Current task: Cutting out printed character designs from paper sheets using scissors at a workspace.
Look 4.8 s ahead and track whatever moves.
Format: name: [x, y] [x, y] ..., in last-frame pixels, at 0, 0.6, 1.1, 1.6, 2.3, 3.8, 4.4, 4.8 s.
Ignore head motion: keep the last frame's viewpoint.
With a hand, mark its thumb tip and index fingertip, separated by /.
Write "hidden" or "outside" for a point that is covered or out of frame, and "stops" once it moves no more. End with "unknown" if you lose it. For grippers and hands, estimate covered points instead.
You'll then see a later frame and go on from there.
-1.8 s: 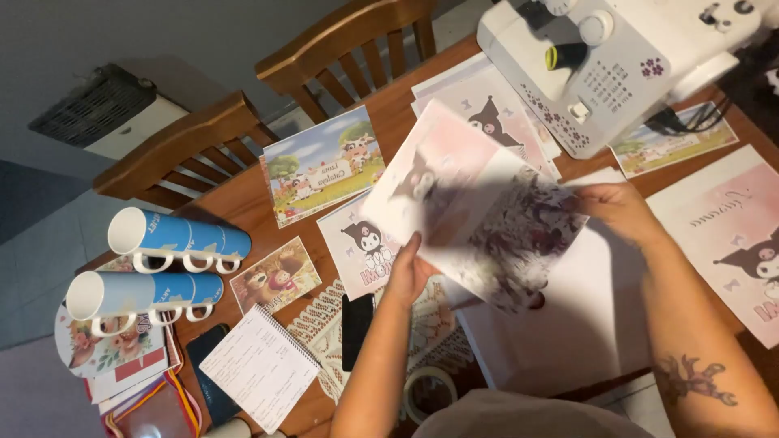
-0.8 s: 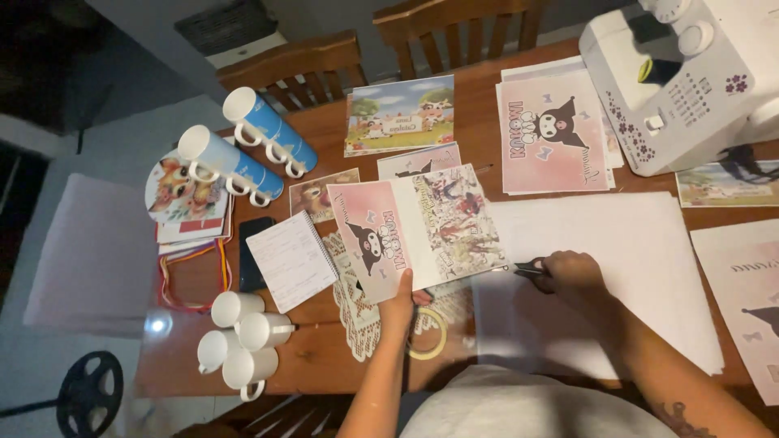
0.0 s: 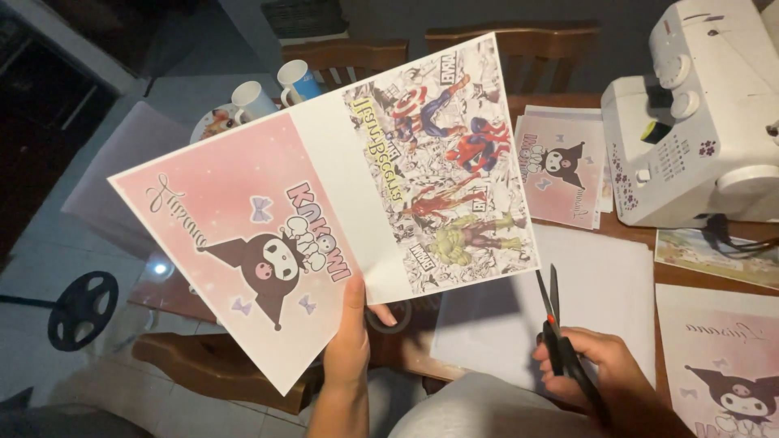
black-handled scissors: [554, 328] [487, 357] [478, 337] [487, 332] [488, 331] [466, 327] [471, 314] [474, 316]
paper sheet with small pink Kuromi print: [341, 201] [391, 222] [392, 199] [403, 198] [403, 200] [392, 209] [407, 205] [411, 213]
left hand: [351, 277]/[386, 327] [406, 301]/[435, 355] [404, 285]/[436, 338] [410, 286]/[442, 336] [408, 285]/[441, 338] [401, 288]/[425, 336] [410, 284]/[429, 335] [414, 289]/[428, 338]
right hand: [545, 383]/[539, 363] [475, 409]/[477, 383] [462, 384]/[464, 361] [469, 386]/[473, 357] [470, 385]/[473, 358] [452, 363]/[483, 385] [458, 338]/[487, 360] [456, 334]/[473, 347]

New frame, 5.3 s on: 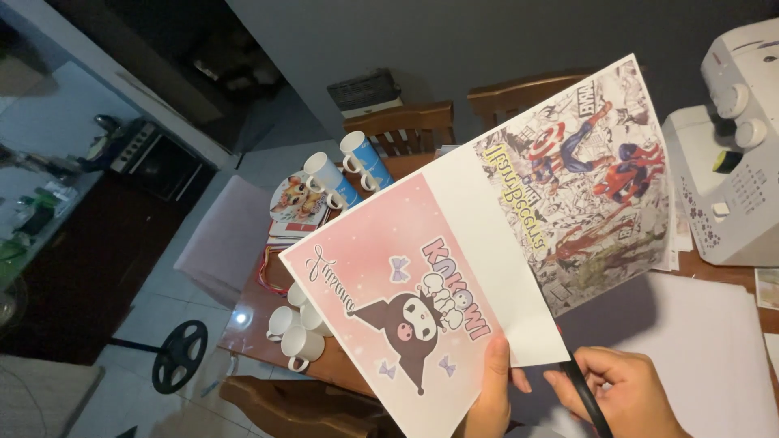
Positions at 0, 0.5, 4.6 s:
black-handled scissors: [570, 363] [574, 369] [590, 321]
paper sheet with small pink Kuromi print: [477, 255] [487, 258] [500, 314]
left hand: [502, 337]/[519, 392] [506, 341]/[515, 398] [541, 377]/[543, 421]
right hand: [550, 378]/[590, 397] [564, 383]/[580, 397] [574, 337]/[559, 322]

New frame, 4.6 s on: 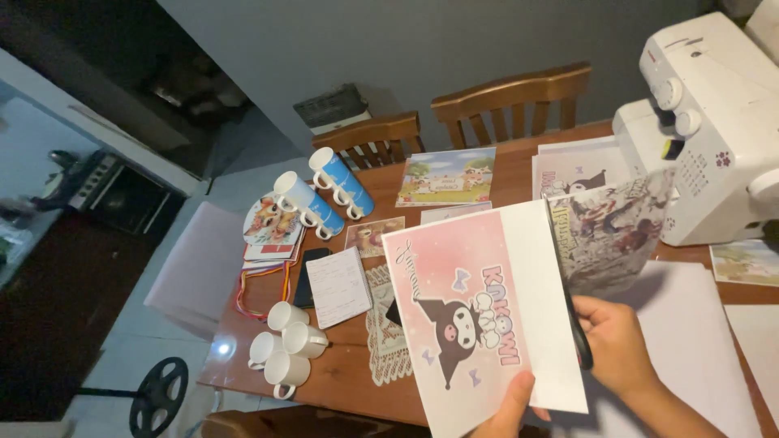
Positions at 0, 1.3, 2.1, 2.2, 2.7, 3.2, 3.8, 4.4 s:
black-handled scissors: [572, 310] [587, 271] [562, 346] [562, 345] [566, 348] [559, 345] [555, 342] [564, 347]
paper sheet with small pink Kuromi print: [484, 316] [502, 279] [428, 227] [431, 228] [432, 229] [422, 236] [421, 233] [443, 248]
superhero comic print cutout: [609, 234] [568, 322] stops
left hand: [531, 375]/[538, 420] [486, 331]/[492, 329] [433, 321]/[440, 326] [433, 322]/[439, 342] [438, 324]/[437, 355] [434, 328]/[444, 328] [437, 327]/[432, 366] [456, 339]/[456, 362]
right hand: [558, 329]/[543, 315] [562, 300]/[573, 300] [560, 407]/[558, 384] [563, 407]/[558, 383] [568, 407]/[562, 388] [558, 405]/[578, 402] [549, 393]/[575, 396] [547, 371]/[580, 390]

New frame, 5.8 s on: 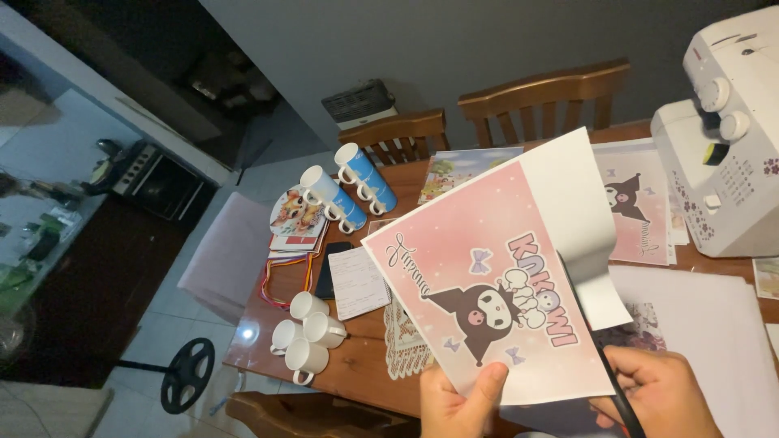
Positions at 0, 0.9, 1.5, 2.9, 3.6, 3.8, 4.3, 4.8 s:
black-handled scissors: [604, 363] [614, 360] [620, 355] [611, 359] [635, 402] [720, 363] outside [762, 374]
paper sheet with small pink Kuromi print: [499, 282] [510, 303] [524, 316] [549, 339] [533, 345] [614, 382] [714, 423] [696, 409]
superhero comic print cutout: [633, 328] [633, 328] [633, 328] [633, 328] [633, 328] [633, 328] [633, 328] [615, 322]
white paper strip: hidden hidden hidden [609, 280] [588, 291] [588, 291] [614, 341] [601, 329]
left hand: [502, 366]/[508, 348] [518, 382]/[516, 398] [525, 395]/[508, 403] [542, 390]/[543, 381] [531, 383]/[529, 386] [580, 417]/[582, 414] [600, 331]/[593, 300] [588, 303]/[590, 305]
right hand: [593, 397]/[575, 375] [581, 384]/[568, 358] [577, 375]/[567, 344] [607, 365]/[608, 384] [610, 407]/[619, 422] [647, 379]/[671, 372] [774, 420]/outside [754, 379]/[741, 389]

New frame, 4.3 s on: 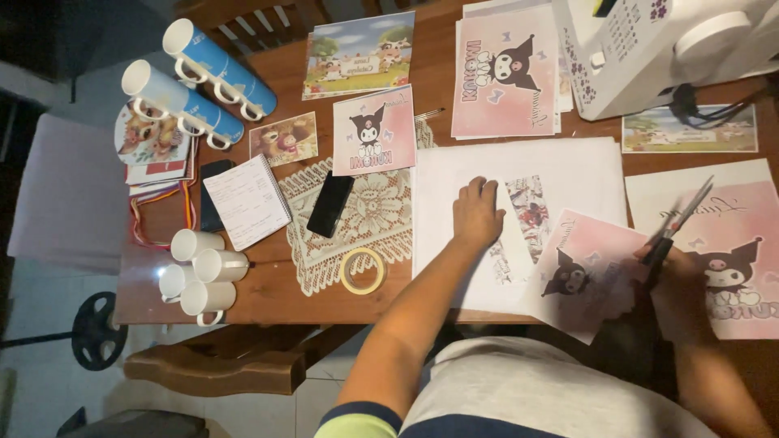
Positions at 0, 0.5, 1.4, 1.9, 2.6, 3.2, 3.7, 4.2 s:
black-handled scissors: [666, 238] [626, 227] [491, 192] [500, 184] [579, 180] [549, 232] [461, 177] [343, 121]
paper sheet with small pink Kuromi print: [587, 275] [573, 266] [516, 237] [515, 236] [505, 236] [483, 242] [389, 180] [299, 144]
superhero comic print cutout: [521, 221] [505, 210] hidden hidden hidden hidden hidden hidden
white paper strip: [511, 237] [498, 228] hidden hidden hidden hidden hidden hidden
left hand: [500, 212]/[493, 183] [489, 188]/[491, 188] [401, 360]/[396, 352] [489, 285]/[477, 277] [462, 266]/[442, 245] [446, 258]/[443, 246] [355, 211]/[363, 216] [282, 201]/[253, 187]
right hand: [631, 263]/[637, 257] [620, 233]/[609, 242] [521, 203]/[515, 185] [529, 197]/[524, 176] [552, 209]/[563, 201] [529, 246]/[545, 253] [439, 201]/[448, 210] [335, 145]/[340, 144]

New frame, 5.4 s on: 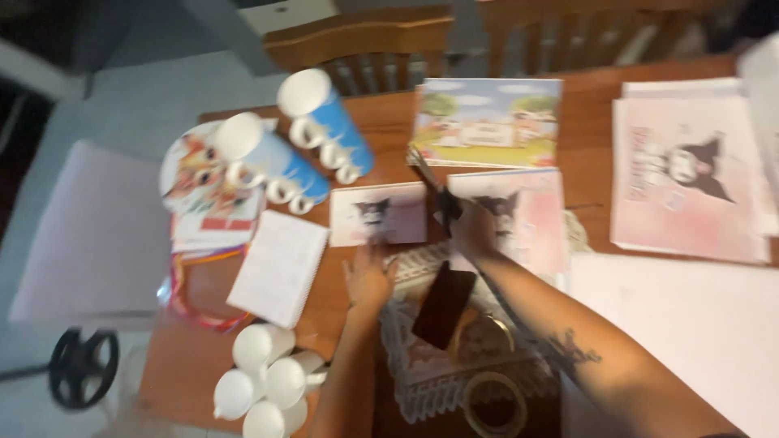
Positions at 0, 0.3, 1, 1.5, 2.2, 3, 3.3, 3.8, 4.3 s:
black-handled scissors: [438, 195] [619, 215] [612, 226] [662, 219] outside outside outside outside outside
large pink Kuromi sheet: [690, 173] [690, 173] [690, 173] [686, 174] [659, 334] outside outside outside outside
left hand: [398, 262]/[378, 243] [421, 259]/[403, 235] [601, 248]/[604, 240] [605, 223]/[590, 226] [635, 354]/[644, 345] outside outside outside outside
right hand: [450, 214]/[449, 208] [632, 238]/[645, 228] [626, 250]/[636, 235] [664, 235]/[660, 229] [730, 393]/[740, 391] outside outside outside outside

